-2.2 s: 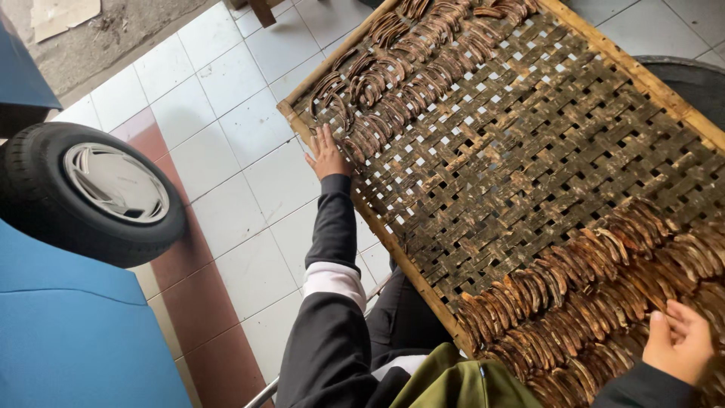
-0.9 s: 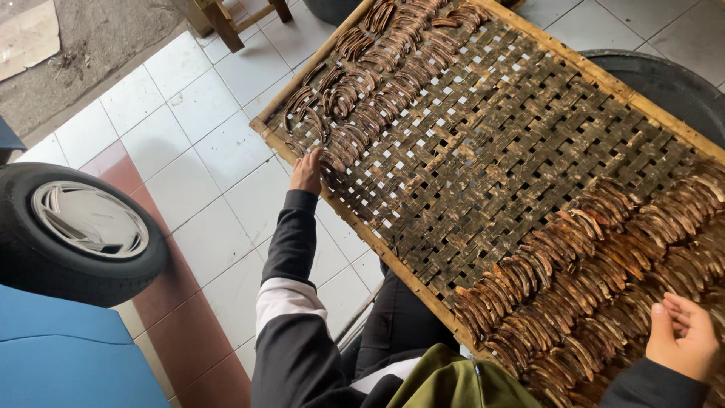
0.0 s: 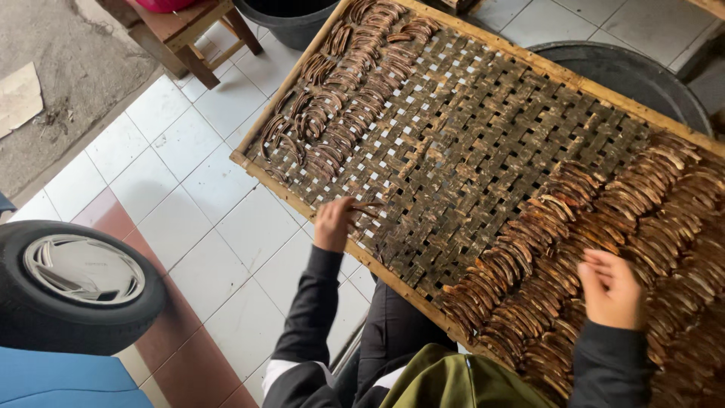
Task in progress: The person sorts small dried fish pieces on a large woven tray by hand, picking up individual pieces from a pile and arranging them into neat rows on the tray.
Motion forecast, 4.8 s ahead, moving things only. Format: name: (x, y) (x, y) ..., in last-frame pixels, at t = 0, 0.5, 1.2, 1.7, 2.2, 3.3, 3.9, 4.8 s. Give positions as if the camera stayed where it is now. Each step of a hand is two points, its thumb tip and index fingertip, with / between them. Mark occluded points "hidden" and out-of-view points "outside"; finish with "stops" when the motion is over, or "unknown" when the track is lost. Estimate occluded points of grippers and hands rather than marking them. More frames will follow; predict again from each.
curved brown dried fish piece: (365, 209) (501, 255) (574, 171) (574, 175) hidden hidden hidden hidden
curved brown dried fish piece: (365, 207) (498, 251) (501, 228) (518, 238) (528, 235) (571, 162) (595, 165) hidden
curved brown dried fish piece: hidden hidden hidden hidden (515, 270) (460, 249) (513, 230) (573, 150)
left hand: (352, 211)/(350, 199) (484, 255)/(483, 242) (476, 246)/(472, 237) (488, 252)/(483, 240) (502, 252)/(500, 240) (455, 244)/(469, 242) (492, 238)/(489, 225) (441, 216)/(436, 204)
right hand: (579, 266)/(587, 253) (505, 264)/(500, 246) (585, 172)/(585, 167) (589, 180)/(590, 173) (586, 181)/(594, 166) (580, 171)/(578, 166) (540, 206)/(533, 189) (564, 165)/(562, 156)

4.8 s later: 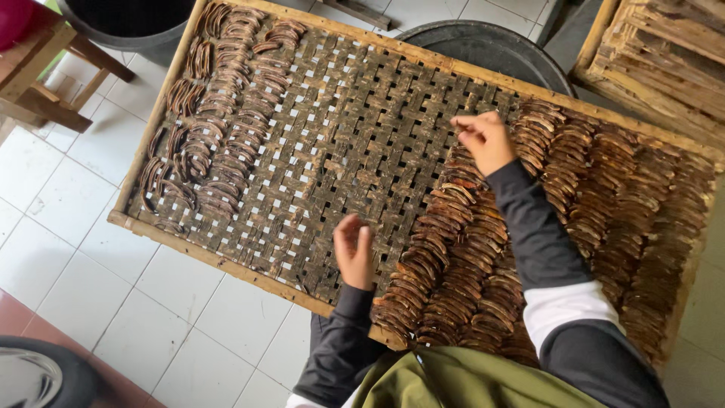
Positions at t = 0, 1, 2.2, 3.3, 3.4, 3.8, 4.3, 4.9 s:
curved brown dried fish piece: hidden hidden (308, 214) (492, 117) (492, 118) (489, 125) stops
curved brown dried fish piece: hidden hidden (296, 227) (349, 264) (351, 262) (353, 259) (413, 228) (453, 167)
left hand: (361, 228)/(353, 216) (175, 225)/(161, 217) (297, 236)/(287, 223) (352, 271)/(343, 259) (354, 269)/(345, 257) (354, 267)/(346, 254) (405, 245)/(395, 228) (406, 246)/(388, 226)
right hand: (461, 139)/(456, 131) (528, 169)/(530, 163) (429, 241)/(429, 223) (498, 121)/(498, 113) (499, 121)/(496, 113) (495, 124)/(495, 122) (415, 238)/(401, 215) (458, 169)/(457, 164)

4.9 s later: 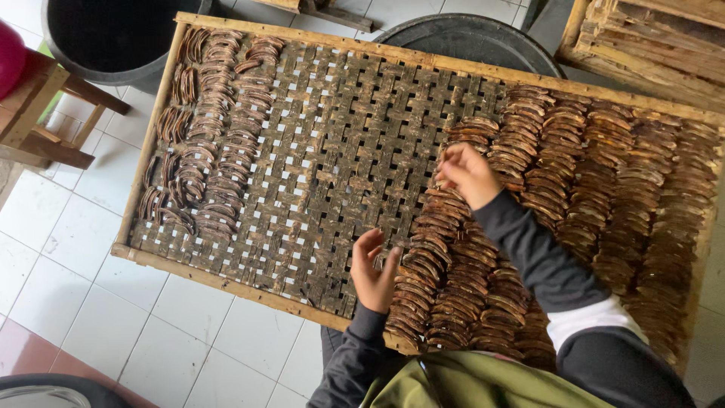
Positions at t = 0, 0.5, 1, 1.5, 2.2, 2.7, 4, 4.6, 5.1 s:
curved brown dried fish piece: (439, 165) (484, 112) (467, 122) (467, 122) (467, 122) (467, 122) hidden hidden hidden
curved brown dried fish piece: hidden hidden hidden hidden hidden hidden (477, 86) (475, 85) (468, 102)
left hand: (400, 250)/(380, 231) (204, 263)/(193, 261) (187, 217)/(158, 234) (187, 213)/(152, 221) (159, 232)/(136, 236) (208, 203)/(190, 194) (337, 248)/(330, 243) stops
right hand: (446, 167)/(444, 162) (502, 108)/(494, 107) (508, 141)/(509, 139) (550, 219)/(553, 221) (551, 242)/(555, 240) (533, 246)/(535, 243) (490, 84)/(491, 80) (489, 85)/(489, 82) (482, 104)/(473, 98)

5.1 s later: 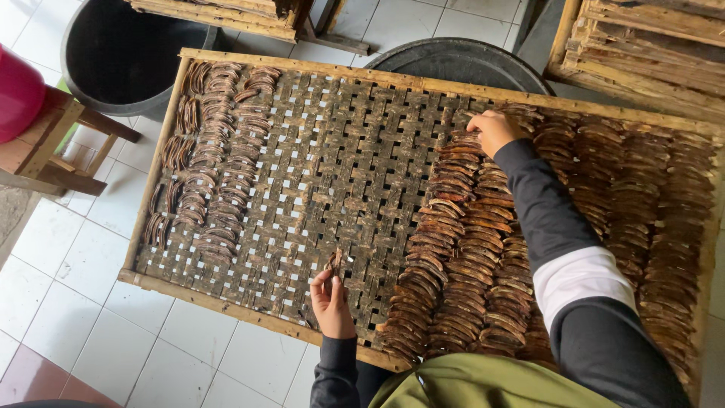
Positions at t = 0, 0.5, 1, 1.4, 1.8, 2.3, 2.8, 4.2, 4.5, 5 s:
curved brown dried fish piece: (336, 262) (334, 263) (387, 242) (410, 231) (416, 223) (465, 112) (469, 117) hidden hidden hidden
curved brown dried fish piece: hidden hidden hidden hidden hidden (370, 236) (378, 238) (379, 238) (396, 233) (476, 116)
curved brown dried fish piece: hidden hidden hidden hidden hidden hidden hidden hidden (377, 229) (365, 239)
left hand: (335, 280)/(329, 274) (333, 282)/(325, 275) (378, 262)/(372, 255) (399, 249)/(395, 240) (411, 242)/(402, 233) (372, 252)/(364, 246) (379, 250)/(373, 242) (378, 247)/(375, 235) (388, 247)/(383, 234) (339, 264)/(339, 256)
right hand: (480, 135)/(472, 129) (480, 119)/(472, 110) (472, 130)/(469, 124) (472, 127)/(471, 122) (425, 214)/(423, 212) (485, 105)/(478, 105) (482, 109)/(479, 106) (447, 134)/(452, 126) (405, 229)/(399, 226) (490, 112)/(489, 110)

